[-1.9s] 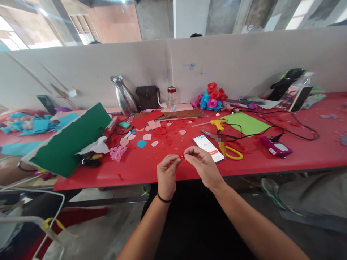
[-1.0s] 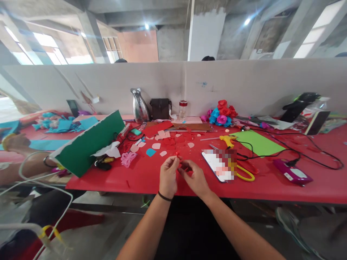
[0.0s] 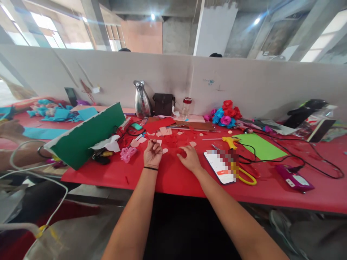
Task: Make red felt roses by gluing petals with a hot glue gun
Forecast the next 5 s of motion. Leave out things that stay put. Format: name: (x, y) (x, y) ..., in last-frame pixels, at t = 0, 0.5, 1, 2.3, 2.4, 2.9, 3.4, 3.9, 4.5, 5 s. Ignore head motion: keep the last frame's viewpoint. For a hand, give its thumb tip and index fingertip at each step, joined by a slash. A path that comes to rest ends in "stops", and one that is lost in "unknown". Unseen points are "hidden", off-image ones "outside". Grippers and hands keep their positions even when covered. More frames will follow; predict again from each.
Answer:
small red felt rose: (156, 143) (165, 142) (171, 142) (170, 148) stops
red felt petal: (179, 153) (184, 149) (188, 146) (182, 152) (183, 151) (183, 152) (185, 152) (184, 152) stops
left hand: (153, 138)/(153, 141) (168, 142)/(165, 144) (173, 145)/(170, 145) (185, 152)/(181, 153) (184, 152)/(180, 153) (184, 151)/(178, 154) (185, 152)/(179, 156) (185, 152)/(181, 156) (186, 154)/(184, 154) (184, 152)/(180, 151)
right hand: (179, 154)/(178, 150) (183, 150)/(182, 150) (189, 146)/(187, 148) (192, 146)/(189, 150) (187, 149)/(186, 151) (193, 145)/(192, 153) (191, 146)/(189, 153) (184, 147)/(184, 152) (187, 149)/(187, 151) (192, 142)/(190, 143)

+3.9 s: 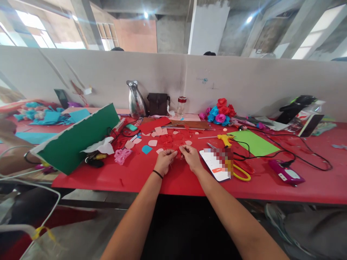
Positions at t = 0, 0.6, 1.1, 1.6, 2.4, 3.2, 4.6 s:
small red felt rose: (164, 149) (164, 149) (163, 148) (163, 149) (173, 147) (192, 156) (196, 166)
left hand: (179, 151)/(176, 156) (180, 153)/(179, 153) (179, 152)/(175, 150) (178, 151)/(174, 153) (176, 147)/(177, 152) (193, 165)/(192, 161) (194, 169)/(193, 166)
right hand: (179, 147)/(179, 151) (182, 149)/(182, 151) (186, 141)/(185, 142) (177, 150)/(176, 150) (186, 149)/(187, 151) (193, 161)/(194, 161) (198, 169)/(197, 169)

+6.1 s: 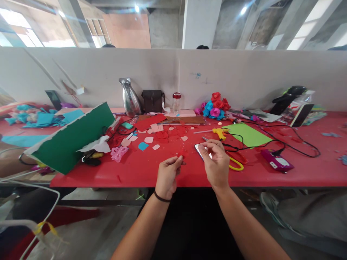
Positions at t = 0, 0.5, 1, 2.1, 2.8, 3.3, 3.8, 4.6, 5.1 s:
small red felt rose: (182, 155) (179, 156) (170, 151) (172, 151) (171, 150) (173, 152) (172, 156) hidden hidden
red felt petal: hidden hidden (185, 155) (187, 159) (185, 158) (181, 160) stops
yellow hot glue gun: (220, 132) (220, 132) (220, 132) (220, 132) (220, 132) (220, 131) (241, 103) (197, 165) (196, 164)
left hand: (186, 156)/(184, 162) (184, 156)/(182, 160) (182, 155)/(179, 156) (188, 161)/(182, 165) (186, 158)/(181, 161) (181, 160)/(180, 162) (177, 161)/(177, 163) stops
right hand: (201, 146)/(199, 150) (184, 155)/(186, 156) (187, 155)/(189, 155) (190, 152)/(190, 156) (239, 152)/(234, 151) (219, 122)/(220, 120) (231, 113)/(231, 110) (193, 171)/(201, 178) unknown

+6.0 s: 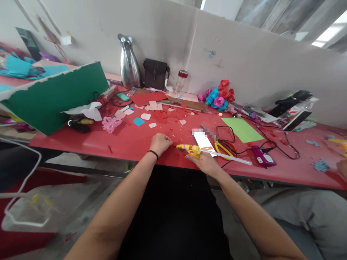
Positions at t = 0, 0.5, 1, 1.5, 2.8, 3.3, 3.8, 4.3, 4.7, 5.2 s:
small red felt rose: hidden hidden (169, 135) (160, 125) (177, 134) (179, 136) stops
red felt petal: (175, 144) (174, 145) (174, 142) (173, 134) (193, 137) (188, 135) (186, 136) stops
yellow hot glue gun: (192, 149) (194, 151) (230, 116) (212, 116) (216, 120) stops
left hand: (171, 144)/(171, 145) (171, 144)/(171, 145) (170, 142)/(171, 144) (171, 133)/(169, 136) (177, 136)/(176, 138) (179, 139)/(177, 141) (179, 140)/(177, 140) stops
right hand: (186, 155)/(185, 153) (188, 157)/(184, 152) (222, 123)/(222, 122) (209, 116)/(209, 114) (195, 136)/(192, 137) (191, 133)/(187, 135) (191, 133)/(186, 135) (189, 133)/(185, 134) (189, 133)/(184, 135) (188, 134)/(183, 137)

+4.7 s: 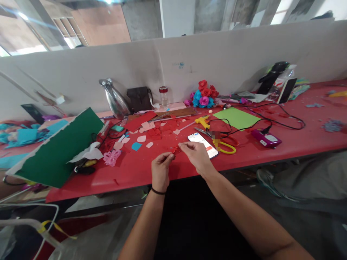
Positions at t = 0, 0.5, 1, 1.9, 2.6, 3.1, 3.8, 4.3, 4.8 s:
small red felt rose: (173, 150) (174, 150) (172, 148) (176, 149) (175, 151) (175, 153) (176, 158) (176, 160) (176, 161)
left hand: (175, 154)/(173, 154) (175, 155)/(172, 153) (173, 153)/(170, 152) (177, 154)/(173, 151) (177, 155)/(173, 154) (177, 157)/(174, 154) (179, 161)/(177, 159) (180, 163)/(179, 164) (179, 165)/(179, 155)
right hand: (179, 144)/(176, 147) (178, 145)/(176, 149) (178, 158)/(176, 154) (179, 160)/(176, 159) (178, 161)/(175, 160) (178, 162)/(174, 161) (177, 165)/(174, 166) stops

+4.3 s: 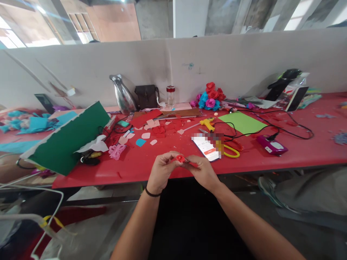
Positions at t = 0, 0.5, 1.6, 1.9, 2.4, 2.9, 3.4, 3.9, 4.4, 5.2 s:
small red felt rose: (181, 158) (181, 159) (179, 154) (181, 155) (182, 157) (185, 157) (187, 159) (187, 161) (188, 161) (184, 159)
left hand: (185, 161)/(184, 162) (184, 163)/(184, 154) (182, 158)/(182, 158) (184, 159)/(183, 158) (185, 161)/(184, 161) (188, 161)/(188, 161) (191, 163)/(191, 161) (190, 163)/(190, 164) (190, 164)/(190, 165) (188, 165)/(185, 163)
right hand: (180, 163)/(177, 166) (181, 164)/(176, 165) (187, 158)/(183, 158) (186, 159)/(184, 157) (192, 153)/(190, 149) (186, 162)/(186, 159) (188, 162)/(188, 158) (192, 157)/(189, 160) (188, 154)/(188, 161) (189, 165)/(187, 159)

